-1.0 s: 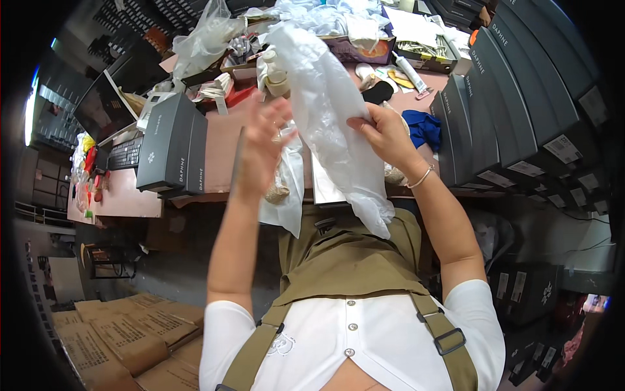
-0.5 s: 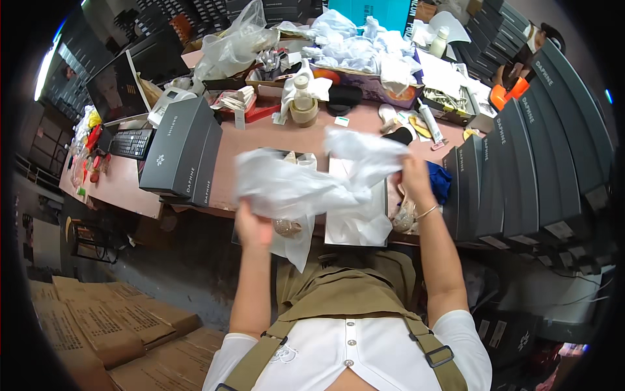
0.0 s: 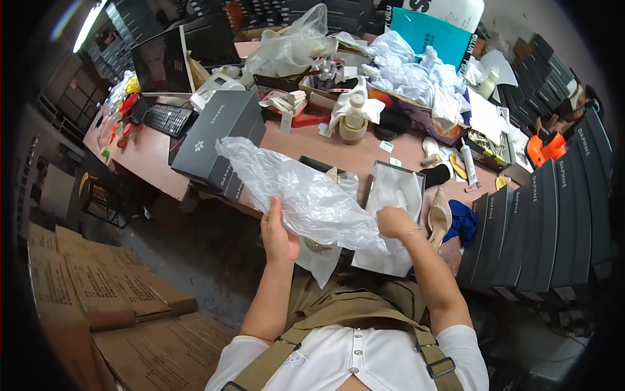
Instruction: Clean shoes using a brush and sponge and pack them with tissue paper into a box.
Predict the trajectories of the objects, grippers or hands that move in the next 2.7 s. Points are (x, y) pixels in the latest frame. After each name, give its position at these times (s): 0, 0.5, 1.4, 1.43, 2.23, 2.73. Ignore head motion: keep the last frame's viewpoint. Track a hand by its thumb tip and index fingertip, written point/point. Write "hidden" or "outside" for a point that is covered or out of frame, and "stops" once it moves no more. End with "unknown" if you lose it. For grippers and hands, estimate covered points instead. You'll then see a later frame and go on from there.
translucent white plastic shoe bag: (303, 198) (326, 212) (322, 236) (321, 235) (361, 213) (379, 191)
glittery gold slingback high-heeled shoe: (318, 239) (318, 239) (318, 239) (318, 239) (310, 208) (268, 227)
left hand: (275, 196)/(285, 186) (294, 179)/(297, 168) (271, 193)/(269, 184) (261, 197)/(260, 187) (307, 209)/(310, 205) (269, 245)/(288, 235)
right hand: (378, 221)/(382, 217) (361, 242)/(372, 236) (354, 237)/(353, 221) (355, 235)/(353, 221) (387, 214)/(387, 211) (391, 204)/(396, 204)

